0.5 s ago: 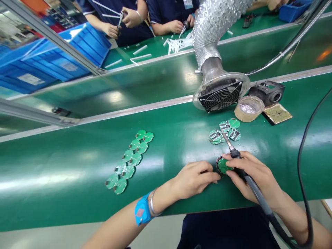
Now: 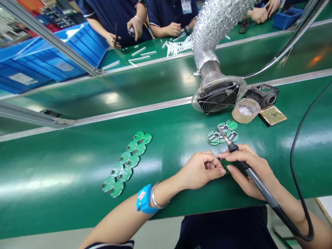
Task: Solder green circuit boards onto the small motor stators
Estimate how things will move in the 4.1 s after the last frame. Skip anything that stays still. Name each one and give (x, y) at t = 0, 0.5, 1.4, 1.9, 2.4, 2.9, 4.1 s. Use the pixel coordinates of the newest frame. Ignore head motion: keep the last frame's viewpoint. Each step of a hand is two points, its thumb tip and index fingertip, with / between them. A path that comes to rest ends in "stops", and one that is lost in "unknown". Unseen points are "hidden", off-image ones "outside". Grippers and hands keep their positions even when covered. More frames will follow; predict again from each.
soldering iron: (251, 173) (258, 183) (274, 210) (278, 186) (266, 174) (257, 166) (249, 175)
small motor stator: hidden hidden (133, 95) (133, 95) (116, 92) (137, 91) (181, 129)
left hand: (227, 172)/(221, 174) (217, 168)/(217, 170) (216, 167)/(217, 171) (219, 170)/(219, 172) (128, 89)/(117, 95) (147, 95)/(144, 92) (218, 172)/(219, 164)
right hand: (231, 166)/(225, 161) (240, 169)/(229, 158) (259, 196)/(245, 188) (258, 178)/(260, 161) unknown

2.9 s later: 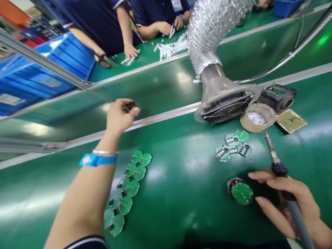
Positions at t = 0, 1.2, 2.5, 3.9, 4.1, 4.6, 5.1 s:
soldering iron: (288, 197) (279, 212) (269, 216) (270, 216) (270, 215) (273, 214) (276, 213)
round green circuit board: (242, 193) (241, 193) (245, 202) (243, 202) (243, 204) (241, 203) (240, 207)
small motor stator: (236, 187) (238, 192) (242, 204) (240, 197) (239, 199) (238, 198) (237, 202)
small motor stator: (130, 107) (185, 146) stops
left hand: (142, 109)/(139, 105) (236, 202)/(235, 191) (249, 215)/(248, 192) (231, 194)/(233, 196) (233, 205)/(236, 199) (235, 197)/(234, 192) (236, 224)/(236, 194)
right hand: (261, 196)/(267, 187) (255, 201)/(247, 201) (246, 209)/(249, 197) (243, 207)/(248, 197) (244, 206)/(250, 197) (244, 207)/(252, 196) (246, 206)/(253, 200)

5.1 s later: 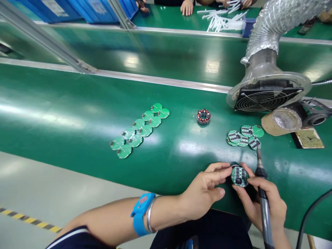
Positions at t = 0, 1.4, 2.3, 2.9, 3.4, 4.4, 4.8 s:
soldering iron: (264, 197) (282, 192) (269, 190) (253, 197) (252, 194) (258, 194) (282, 196)
round green circuit board: (240, 176) (231, 163) (198, 47) stops
small motor stator: (237, 174) (234, 161) (197, 55) stops
small motor stator: (203, 117) (203, 117) (204, 121) (233, 178) (234, 175) (239, 176) (248, 177)
round green circuit board: (234, 137) (234, 137) (234, 137) (234, 137) (234, 137) (234, 137) (247, 160)
left hand: (224, 192)/(237, 169) (217, 176)/(220, 147) (203, 132)/(211, 117) (224, 168)/(232, 170) (225, 175)/(214, 181) (226, 139)/(225, 137) (239, 157)/(239, 162)
right hand: (237, 185)/(247, 182) (258, 185)/(265, 180) (253, 178)/(255, 173) (235, 189)/(241, 178) (235, 184)/(243, 174) (244, 188)/(248, 176) (252, 183)/(269, 174)

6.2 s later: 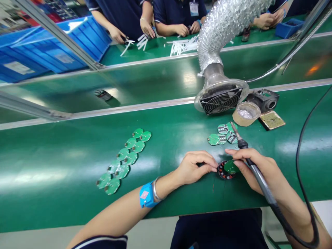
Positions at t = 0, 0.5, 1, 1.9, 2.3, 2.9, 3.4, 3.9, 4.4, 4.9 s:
soldering iron: (257, 173) (250, 178) (247, 181) (270, 193) (277, 221) (273, 222) (257, 190) (262, 187) (253, 190) (288, 218)
left hand: (218, 170)/(217, 170) (216, 172)/(220, 174) (224, 176)/(225, 173) (223, 171)/(224, 171) (224, 172)/(225, 172) (223, 173)/(226, 172) (222, 172)/(225, 172) (230, 179)/(226, 177) (226, 175)/(225, 177) (225, 175)/(227, 178)
right hand: (237, 163)/(232, 159) (232, 171)/(227, 163) (235, 176)/(223, 168) (251, 182)/(244, 170) (265, 213)/(253, 200) (261, 213)/(249, 201) (240, 178)/(233, 172) (238, 178)/(237, 171) (240, 176)/(232, 174) (274, 210)/(260, 199)

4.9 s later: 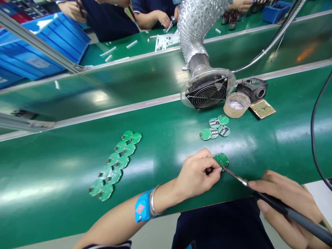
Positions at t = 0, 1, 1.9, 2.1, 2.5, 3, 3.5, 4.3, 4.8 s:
soldering iron: (278, 205) (274, 189) (244, 162) (236, 171) (264, 181) (272, 189) (279, 156) (252, 169) (245, 180)
small motor stator: (220, 164) (221, 164) (219, 166) (219, 166) (222, 166) (221, 166) (221, 165) (213, 165) (214, 167)
left hand: (218, 168)/(220, 172) (218, 167)/(220, 172) (223, 166)/(218, 167) (219, 163)/(213, 165) (215, 164)/(213, 165) (214, 165)/(213, 166) (214, 166)/(213, 167) (223, 175)/(213, 164) (218, 174)/(216, 164)
right hand: (265, 198)/(250, 189) (252, 179)/(246, 166) (224, 157)/(221, 149) (227, 161)/(215, 157) (242, 170)/(231, 154) (255, 185)/(240, 178) (260, 152)/(253, 143) (230, 163)/(225, 168) (230, 165)/(218, 167)

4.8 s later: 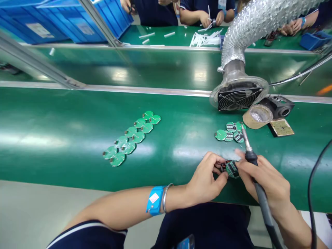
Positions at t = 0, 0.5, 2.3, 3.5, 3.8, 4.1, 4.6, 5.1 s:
soldering iron: (258, 187) (257, 185) (250, 169) (246, 188) (247, 189) (245, 189) (248, 189) (250, 188)
small motor stator: (226, 167) (230, 170) (228, 169) (233, 175) (233, 175) (232, 175) (235, 173) (231, 169)
small motor stator: hidden hidden (146, 76) (190, 124) stops
left hand: (226, 175)/(227, 166) (229, 178)/(228, 166) (153, 77)/(147, 77) (234, 181)/(241, 166) (234, 181)/(240, 168) (235, 183)/(239, 166) (241, 190)/(247, 159) (227, 168)/(227, 166)
right hand: (243, 170)/(234, 167) (235, 178)/(234, 173) (235, 183)/(236, 174) (233, 181)/(239, 168) (235, 182)/(241, 169) (233, 182)/(238, 168) (234, 183)/(239, 169) (231, 180)/(237, 172)

